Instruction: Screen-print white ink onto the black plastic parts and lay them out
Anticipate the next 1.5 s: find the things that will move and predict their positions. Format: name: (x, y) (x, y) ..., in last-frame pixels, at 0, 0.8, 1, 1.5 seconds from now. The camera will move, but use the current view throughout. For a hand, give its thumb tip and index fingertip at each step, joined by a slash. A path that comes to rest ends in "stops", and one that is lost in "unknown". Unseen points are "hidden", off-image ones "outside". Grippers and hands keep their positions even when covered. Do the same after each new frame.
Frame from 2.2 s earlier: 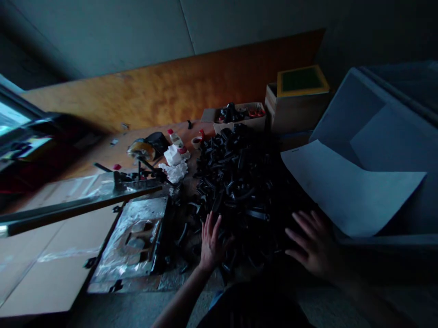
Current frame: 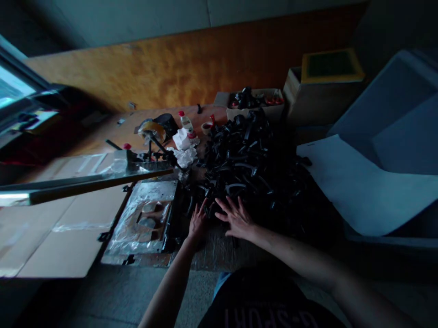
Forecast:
pile of black plastic parts: (248, 173) (233, 180) stops
grey plastic bin: (397, 155) outside outside outside
white paper sheet: (363, 187) (363, 187) (363, 187) (411, 180)
left hand: (212, 220)/(215, 205) (314, 213)/(315, 204) (370, 214)/(360, 202) (407, 191)/(381, 177)
right hand: (227, 233)/(216, 212) outside unknown

